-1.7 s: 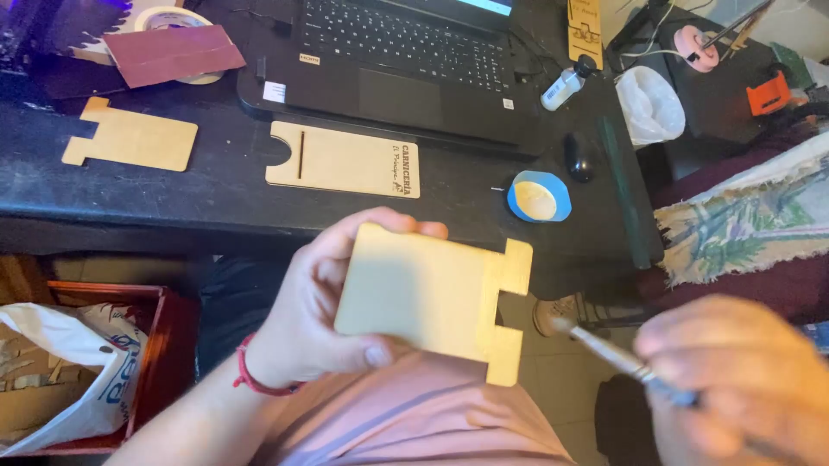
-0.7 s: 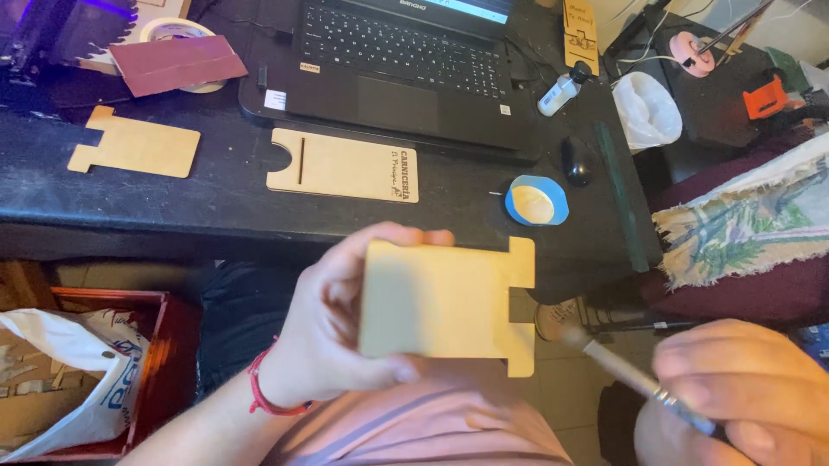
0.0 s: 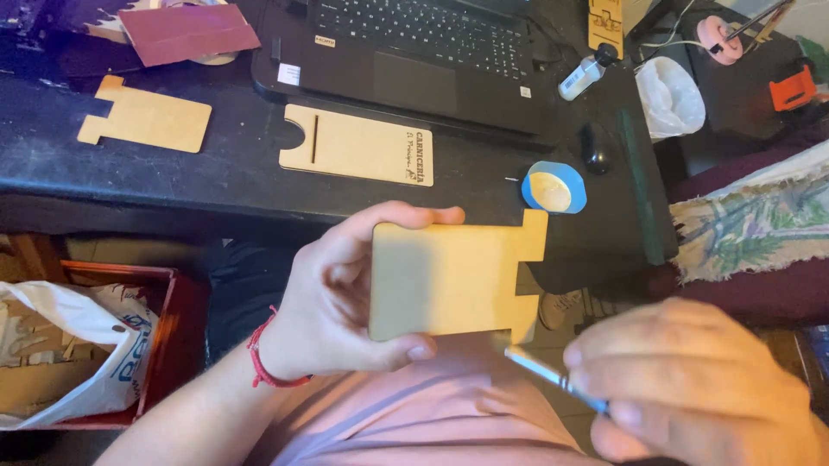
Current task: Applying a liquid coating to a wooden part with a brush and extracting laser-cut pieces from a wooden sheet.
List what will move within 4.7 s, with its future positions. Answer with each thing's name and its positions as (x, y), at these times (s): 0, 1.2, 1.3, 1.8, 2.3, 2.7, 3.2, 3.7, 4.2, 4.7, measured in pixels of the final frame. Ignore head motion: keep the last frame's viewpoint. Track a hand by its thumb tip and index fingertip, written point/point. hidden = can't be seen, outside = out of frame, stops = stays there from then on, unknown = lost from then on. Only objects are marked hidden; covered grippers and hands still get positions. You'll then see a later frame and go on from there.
notched wooden piece with two tabs: (453, 280) (461, 305) (461, 307) (462, 298) (472, 315) (462, 305) (468, 322) (469, 316) (471, 310) (404, 276)
dark-handled paintbrush: (609, 409) (610, 352) (632, 295) (588, 435) (670, 275) (591, 428) (641, 304) (614, 417) (589, 409) (669, 189)
left hand: (426, 351)/(425, 220) (429, 376)/(439, 250) (431, 375)/(441, 252) (432, 370)/(440, 242) (436, 387)/(449, 258) (429, 380)/(442, 250) (435, 392)/(452, 264) (435, 387)/(448, 261) (440, 383)/(449, 255) (386, 340)/(362, 236)
right hand: (596, 437)/(624, 405) (603, 379)/(622, 345) (613, 331)/(637, 301) (593, 441)/(579, 407) (668, 312)/(685, 280) (583, 457)/(602, 424) (637, 332)/(652, 301) (613, 433)/(607, 406) (604, 446)/(604, 418) (643, 184)/(649, 187)

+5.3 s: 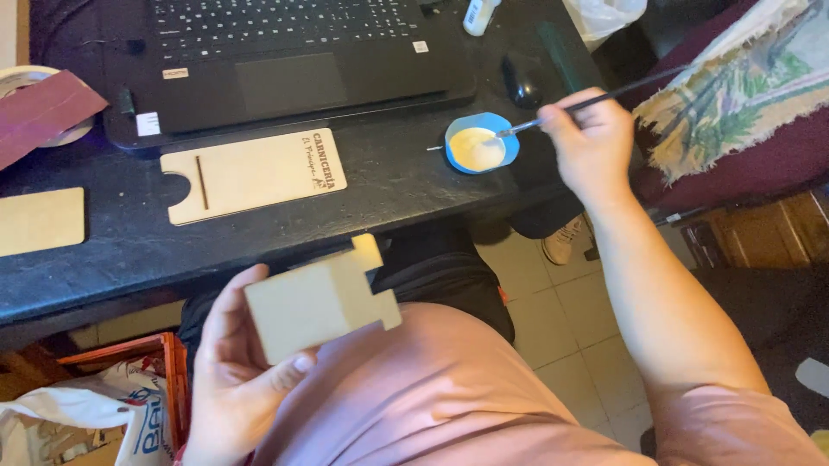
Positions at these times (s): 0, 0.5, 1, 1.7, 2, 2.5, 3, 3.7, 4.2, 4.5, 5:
notched wooden piece with two tabs: (320, 302) (397, 283) (375, 287) (389, 300) (377, 296) (383, 302) (370, 297) (363, 291) (365, 293) (373, 302) (364, 307)
dark-handled paintbrush: (573, 109) (543, 272) (523, 350) (515, 307) (493, 336) (502, 262) (483, 337) (546, 334) (474, 388) (478, 365) (476, 376)
left hand: (311, 363)/(259, 273) (385, 354)/(351, 243) (364, 362)/(325, 248) (370, 375)/(338, 260) (364, 373)/(328, 256) (366, 377)/(331, 261) (359, 372)/(320, 254) (355, 369)/(313, 249) (357, 371)/(313, 250) (365, 384)/(322, 259) (356, 390)/(315, 260)
right hand: (545, 107)/(551, 112) (532, 281)/(543, 250) (503, 364)/(511, 338) (487, 325)/(501, 297) (469, 356)/(480, 330) (494, 286)/(510, 255) (459, 358)/(472, 334) (545, 366)/(547, 327) (458, 407)/(458, 376) (454, 377)/(462, 347) (464, 409)/(466, 370)

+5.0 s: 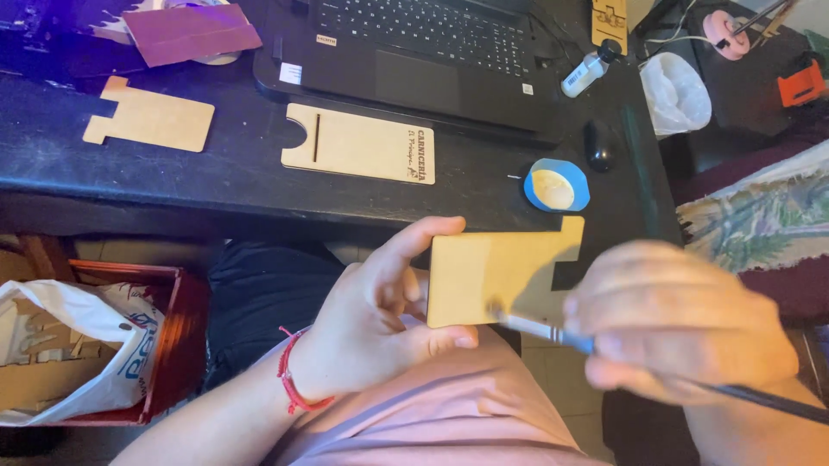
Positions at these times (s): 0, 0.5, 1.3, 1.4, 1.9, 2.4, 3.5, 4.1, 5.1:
dark-handled paintbrush: (614, 353) (598, 379) (661, 390) (678, 344) (696, 336) (686, 302) (681, 308) (659, 370) (665, 333)
left hand: (475, 345)/(460, 226) (474, 341)/(460, 224) (471, 334)/(452, 217) (474, 335)/(458, 219) (474, 342)/(458, 225) (467, 344)/(456, 228) (466, 338)/(451, 227) (457, 329)/(447, 214) (459, 342)/(458, 222)
right hand: (592, 380)/(607, 346) (579, 393)/(594, 365) (655, 417)/(656, 386) (661, 376)/(671, 347) (673, 346)/(681, 319) (672, 308)/(686, 288) (652, 332)/(682, 315) (623, 377)/(642, 353) (653, 356)/(658, 332)

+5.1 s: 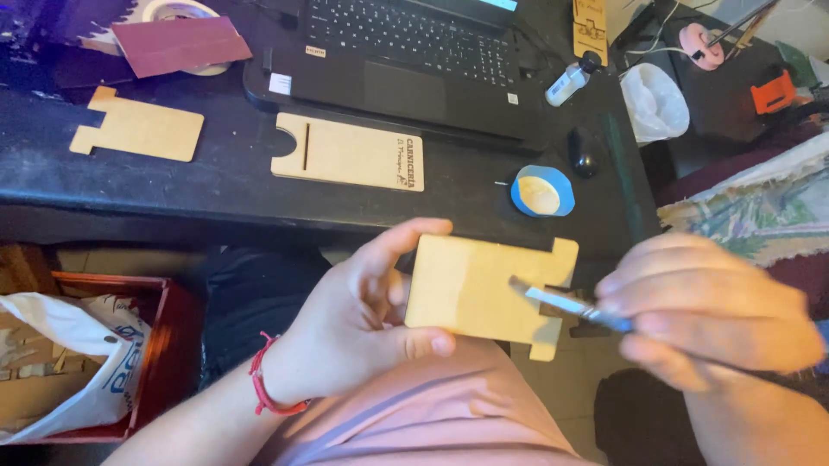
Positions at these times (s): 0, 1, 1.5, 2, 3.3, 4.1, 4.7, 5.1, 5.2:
notched wooden piece with two tabs: (486, 290) (489, 299) (493, 306) (491, 299) (491, 321) (478, 270) (465, 216) (461, 228) (440, 228)
dark-handled paintbrush: (645, 331) (616, 326) (638, 270) (637, 331) (620, 225) (600, 221) (583, 236) (573, 244) (649, 235)
left hand: (450, 344)/(447, 228) (460, 356)/(459, 236) (463, 362)/(465, 242) (462, 358)/(461, 239) (448, 342)/(511, 253) (472, 223)/(521, 114) (492, 284)/(463, 160) (472, 263)/(469, 177) (440, 272)/(444, 184)
right hand: (634, 353)/(639, 330) (600, 337)/(612, 324) (620, 291)/(644, 275) (633, 336)/(649, 320) (581, 228)/(560, 243) (552, 226)/(541, 245) (535, 217)/(526, 255) (547, 221)/(521, 249) (666, 207)/(594, 217)

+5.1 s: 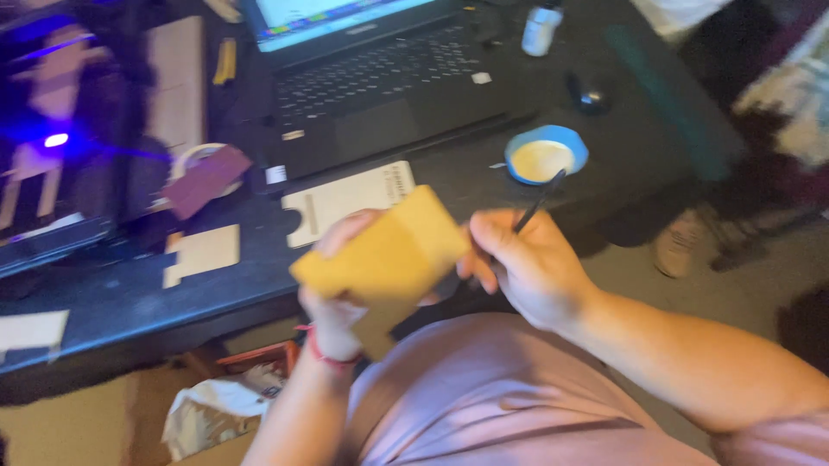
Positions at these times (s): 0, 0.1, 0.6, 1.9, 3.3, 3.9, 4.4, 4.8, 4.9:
notched wooden piece with two tabs: (381, 265) (361, 273) (365, 311) (362, 318) (362, 330) (372, 335) (374, 346) stops
dark-handled paintbrush: (517, 229) (585, 193) (623, 130) (528, 332) (515, 336) (536, 267) (508, 337) (527, 292) (528, 315)
left hand: (356, 309)/(378, 217) (348, 320)/(371, 227) (346, 327)/(359, 269) (378, 364)/(363, 273) (369, 388)/(369, 276) (383, 395)/(376, 284) (383, 404)/(382, 291) stops
right hand: (482, 218)/(466, 253) (588, 159)/(524, 197) (607, 137)/(594, 139) (511, 334)/(499, 317) (520, 360)/(509, 333) (538, 290)/(528, 280) (513, 346)/(499, 320) (519, 298)/(506, 278) (527, 337)/(514, 310)

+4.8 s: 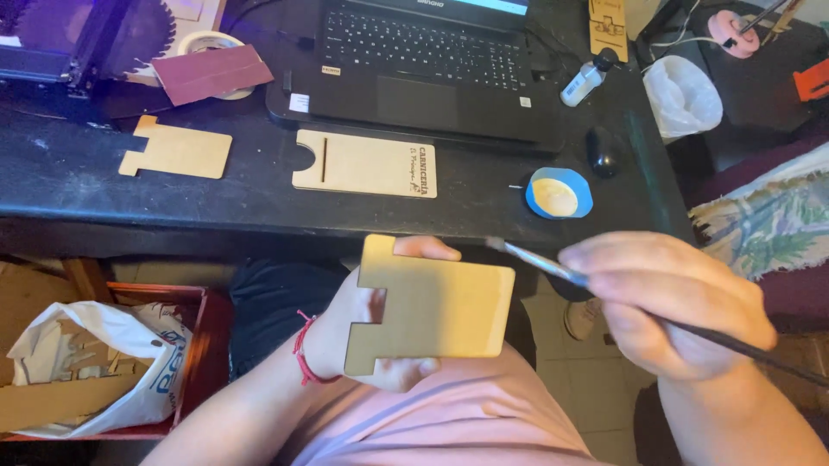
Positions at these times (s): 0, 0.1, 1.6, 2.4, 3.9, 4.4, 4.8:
notched wooden piece with two tabs: (430, 308) (430, 311) (430, 312) (424, 313) (405, 314) (409, 319) (414, 311)
dark-handled paintbrush: (622, 299) (623, 320) (658, 333) (666, 324) (644, 369) (645, 343) (574, 445)
left hand: (430, 372)/(447, 259) (430, 371)/(448, 260) (429, 374)/(452, 262) (418, 377)/(446, 262) (399, 371)/(435, 263) (399, 384)/(442, 266) (410, 374)/(441, 263)
right hand: (613, 302)/(597, 281) (620, 339)/(604, 313) (653, 351)/(632, 315) (652, 335)/(643, 310) (647, 394)/(632, 360) (649, 381)/(636, 349) outside/(588, 458)

